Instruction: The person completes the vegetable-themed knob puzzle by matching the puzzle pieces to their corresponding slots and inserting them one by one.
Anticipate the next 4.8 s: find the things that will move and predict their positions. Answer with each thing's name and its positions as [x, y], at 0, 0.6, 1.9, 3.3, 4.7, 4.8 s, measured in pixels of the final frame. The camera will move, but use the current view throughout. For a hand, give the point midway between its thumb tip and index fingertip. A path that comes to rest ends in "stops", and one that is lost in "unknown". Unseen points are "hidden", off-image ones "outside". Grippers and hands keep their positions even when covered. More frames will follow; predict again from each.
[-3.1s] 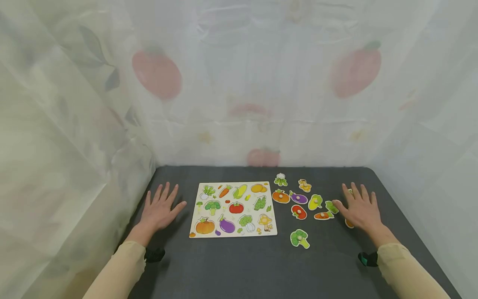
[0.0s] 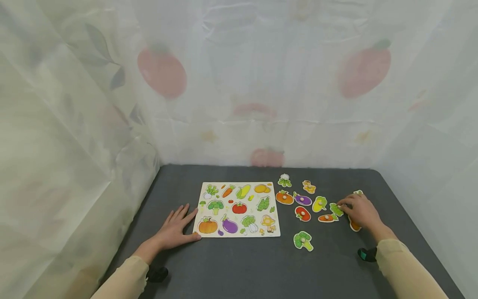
right hand: [335, 208] [335, 205] [328, 208] [307, 193] [283, 179] [284, 180]

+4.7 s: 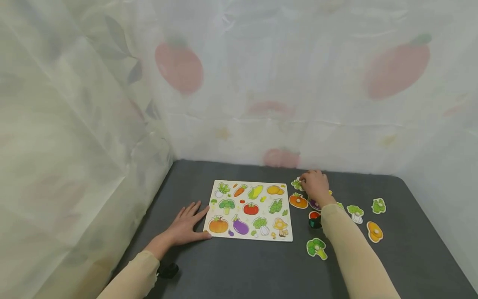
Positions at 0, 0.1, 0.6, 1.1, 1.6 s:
white radish puzzle piece: [298, 184] [298, 184] [299, 184] [299, 186] [288, 179]
right hand: [297, 182] [298, 183] [299, 185] [297, 187] [284, 180]

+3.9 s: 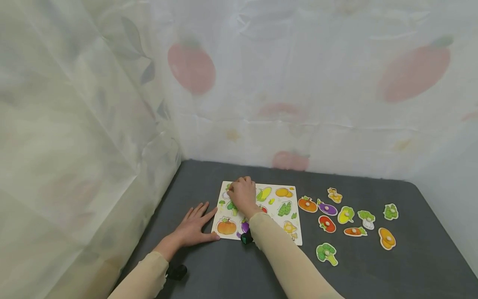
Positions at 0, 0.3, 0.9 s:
right hand: [223, 192] [226, 190] [269, 179]

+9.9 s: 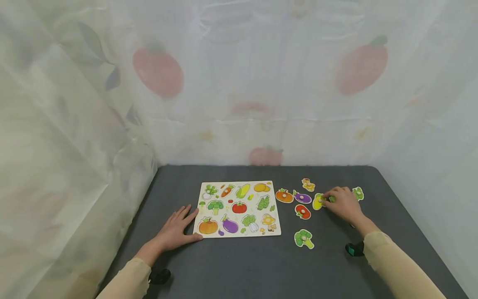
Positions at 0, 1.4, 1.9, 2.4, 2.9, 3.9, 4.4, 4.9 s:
yellow corn puzzle piece: [319, 201] [318, 201] [318, 202] [317, 208] stops
right hand: [318, 202] [315, 202] [316, 203] [318, 212] stops

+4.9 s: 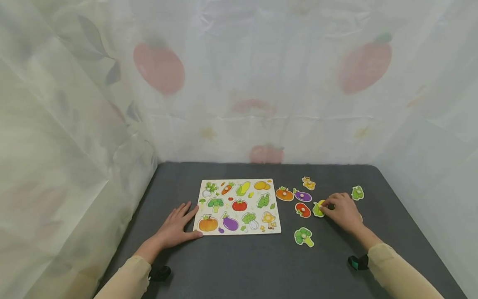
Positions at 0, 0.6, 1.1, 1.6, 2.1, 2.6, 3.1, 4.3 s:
yellow corn puzzle piece: [320, 208] [275, 187] [247, 187] [242, 190] stops
right hand: [318, 209] [271, 189] [244, 188] [240, 188] stops

